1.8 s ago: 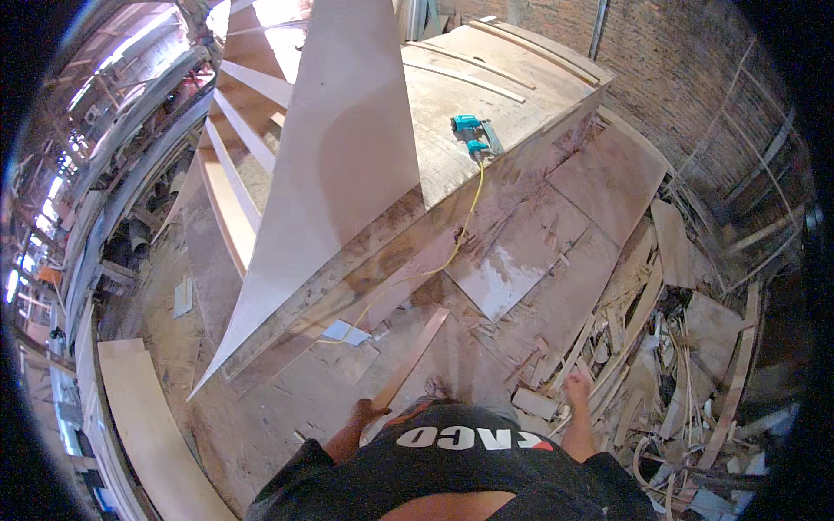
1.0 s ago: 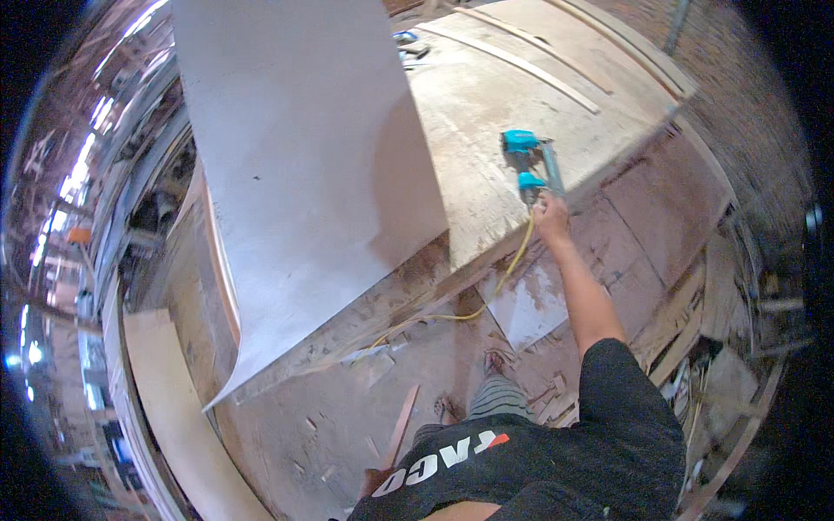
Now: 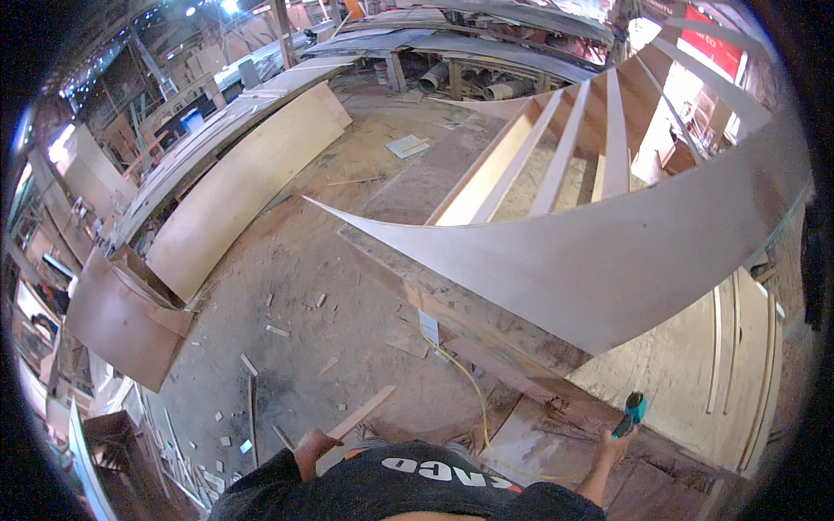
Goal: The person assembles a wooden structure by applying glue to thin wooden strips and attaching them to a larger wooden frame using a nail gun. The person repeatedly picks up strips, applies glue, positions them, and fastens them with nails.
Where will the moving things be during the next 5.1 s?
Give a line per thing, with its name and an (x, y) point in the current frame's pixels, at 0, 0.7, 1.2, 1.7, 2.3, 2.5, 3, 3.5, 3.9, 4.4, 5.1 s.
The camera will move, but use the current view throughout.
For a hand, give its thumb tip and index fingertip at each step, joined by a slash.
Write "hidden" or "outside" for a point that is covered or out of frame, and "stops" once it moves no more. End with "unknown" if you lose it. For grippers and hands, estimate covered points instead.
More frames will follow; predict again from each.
teal pneumatic nail gun: (631, 415) (520, 442) (411, 357) (343, 303) (328, 249) (324, 234) (316, 202) (308, 236) (310, 251) (306, 251) (269, 242)
thin wooden strip: (354, 419) (294, 403) (280, 404) (258, 370) (239, 310) (244, 286) (249, 210) (322, 130) (359, 123) (389, 136) (392, 171)
left hand: (343, 445)/(325, 447) (289, 427)/(278, 430) (282, 431)/(277, 443) (263, 394)/(266, 397) (236, 330)/(235, 341) (239, 303)/(237, 314) (239, 227)/(233, 234) (303, 137)/(299, 136) (344, 117)/(356, 113) (389, 119)/(401, 122) (397, 149)/(409, 155)
right hand: (610, 432)/(635, 425) (505, 459)/(526, 448) (410, 374)/(428, 366) (347, 316)/(359, 305) (323, 269)/(335, 267) (322, 259)/(333, 259) (309, 211)/(319, 212) (296, 235)/(299, 246) (300, 248)/(298, 255) (303, 242)/(297, 253) (271, 233)/(265, 240)

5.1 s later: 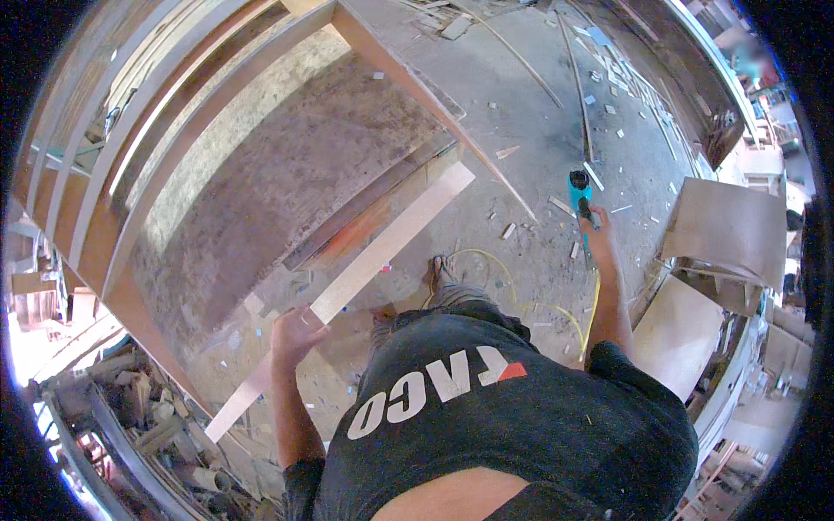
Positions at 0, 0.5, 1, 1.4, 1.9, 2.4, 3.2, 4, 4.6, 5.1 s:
teal pneumatic nail gun: (581, 198) (544, 110) (482, 68) (331, 101) (341, 119) stops
thin wooden strip: (349, 283) (332, 295) (326, 309) (321, 318) (338, 311) (365, 293) (363, 259) (366, 253) stops
left hand: (325, 331)/(309, 311) (311, 330)/(303, 323) (309, 348)/(295, 325) (311, 349)/(297, 332) (319, 350)/(304, 330) (336, 341)/(319, 325) (369, 259)/(348, 276) (372, 257)/(348, 274) (382, 249)/(359, 267) (382, 248)/(357, 269)
right hand: (582, 220)/(588, 208) (560, 141)/(555, 127) (524, 97)/(508, 76) (364, 105)/(342, 101) (448, 201)/(455, 206) (463, 204)/(457, 206) (457, 174)/(451, 174) (472, 167)/(472, 167) (480, 162)/(474, 165) (482, 163)/(475, 166)

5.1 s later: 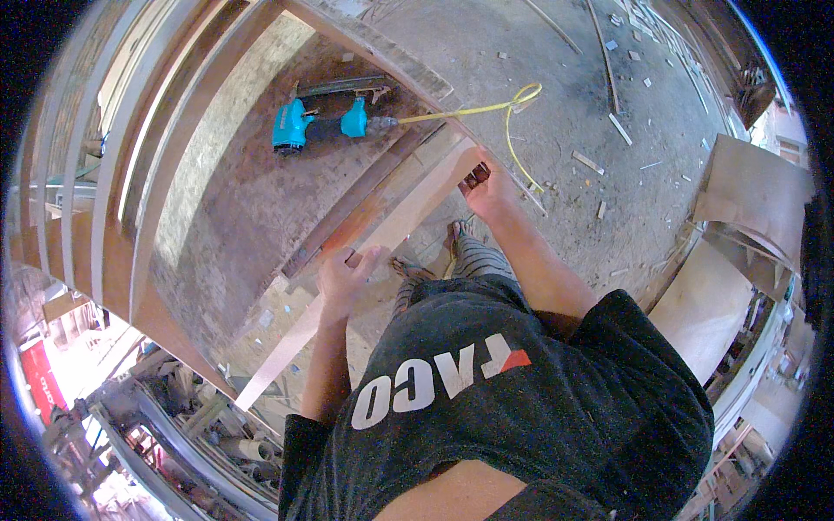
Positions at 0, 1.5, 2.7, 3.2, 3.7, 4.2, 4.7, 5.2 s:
teal pneumatic nail gun: (321, 120) (321, 120) (321, 120) (321, 120) (321, 120) (321, 120) (292, 118) (543, 10)
right hand: (481, 148)/(474, 150) (486, 155)/(480, 156) (492, 139)/(479, 146) (493, 152)/(480, 147) (491, 154)/(484, 153) (403, 126)/(403, 113) (325, 127)/(311, 101) (526, 35)/(542, 28)

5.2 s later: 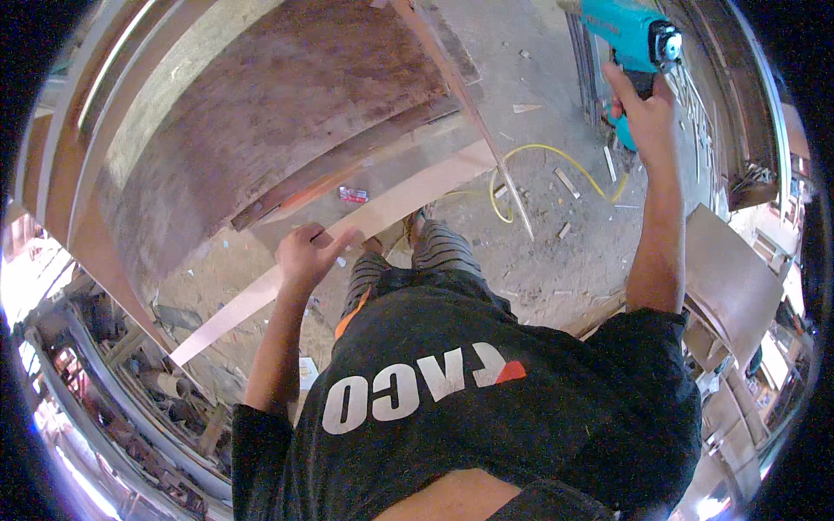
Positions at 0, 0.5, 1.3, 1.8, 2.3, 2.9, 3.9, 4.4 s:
teal pneumatic nail gun: (631, 59) (538, 139) (503, 137) (512, 138) (559, 140) (551, 159) (541, 154) (546, 159)
left hand: (349, 235)/(325, 245) (342, 234)/(316, 248) (341, 235)/(313, 250) (341, 235)/(313, 252) (342, 234)/(314, 250) (338, 236)/(311, 252) stops
right hand: (603, 73)/(617, 72) (527, 164)/(530, 158) (488, 167)/(495, 177) (498, 160)/(506, 151) (550, 155)/(559, 154) (548, 151)/(543, 169) (536, 140)/(533, 160) (541, 150)/(538, 169)

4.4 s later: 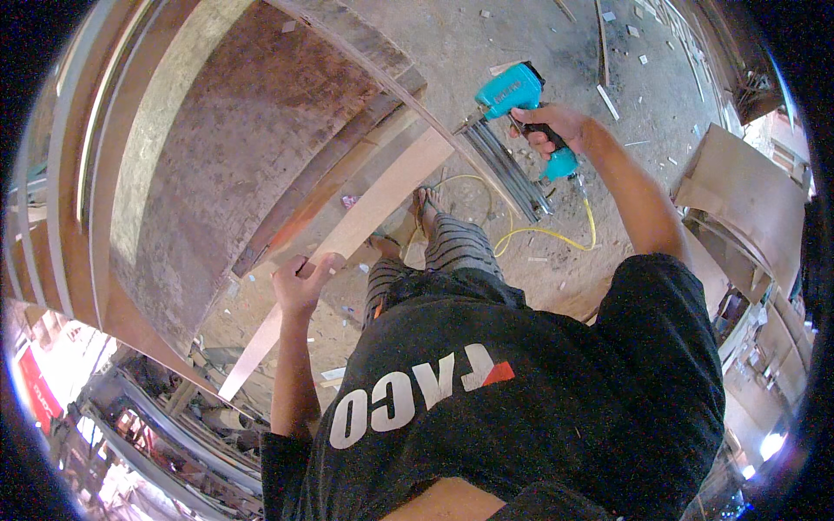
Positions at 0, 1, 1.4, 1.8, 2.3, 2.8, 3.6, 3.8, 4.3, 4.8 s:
teal pneumatic nail gun: (520, 121) (522, 122) (520, 118) (518, 119) (536, 118) (566, 198) (493, 294) (472, 303) (467, 340) (411, 404)
thin wooden strip: (336, 245) (335, 245) (334, 244) (333, 246) (331, 253) (309, 292) (280, 320) (279, 320) (276, 320) (271, 336)
left hand: (330, 258)/(311, 276) (331, 257)/(312, 274) (331, 255)/(312, 275) (330, 257)/(311, 277) (335, 257)/(320, 267) (338, 279)/(318, 266) (289, 341)/(274, 318) (276, 346)/(264, 324) (261, 364)/(249, 337) (257, 372)/(244, 342)
right hand: (512, 112)/(515, 133) (515, 114)/(519, 135) (512, 108)/(516, 130) (510, 109)/(517, 130) (536, 113)/(547, 131) (524, 182)/(535, 193) (453, 284)/(463, 292) (448, 302)/(458, 310) (454, 346)/(463, 351) (404, 405)/(408, 405)

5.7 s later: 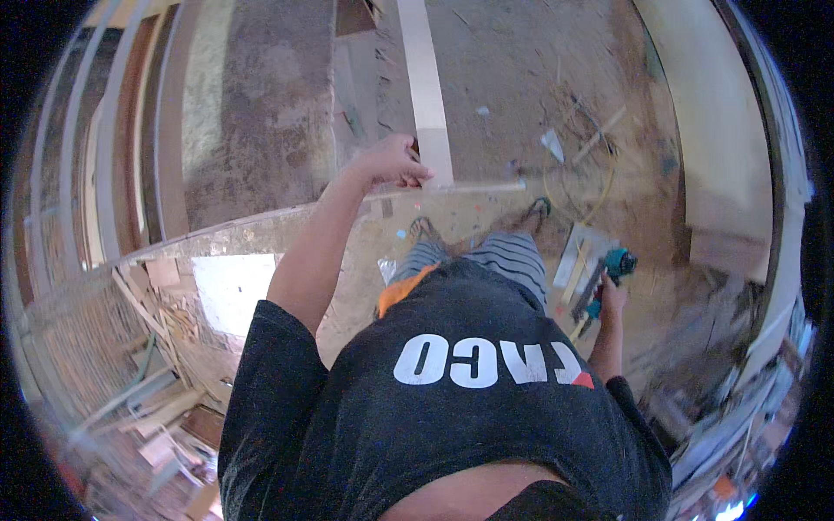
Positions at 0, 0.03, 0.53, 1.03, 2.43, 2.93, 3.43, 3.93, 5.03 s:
teal pneumatic nail gun: (606, 277) (602, 284) (540, 326) (512, 349) (439, 252) (431, 244) (434, 237) (431, 246) (430, 245)
thin wooden strip: (421, 65) (425, 67) (423, 76) (419, 66) (415, 60) (416, 60) (413, 53) (415, 40) (415, 59)
left hand: (428, 176)/(427, 162) (430, 181)/(429, 167) (433, 178)/(428, 177) (430, 179)/(424, 180) (429, 179)/(425, 179) (429, 175)/(423, 178) (426, 177)/(422, 179) (431, 181)/(426, 186) (424, 178)/(419, 178)
right hand: (603, 272)/(603, 278) (599, 277)/(599, 284) (537, 325)/(538, 330) (507, 346)/(508, 351) (435, 250)/(434, 242) (428, 242)/(426, 235) (428, 240)/(425, 236) (434, 243)/(429, 237) (426, 239)/(423, 234)

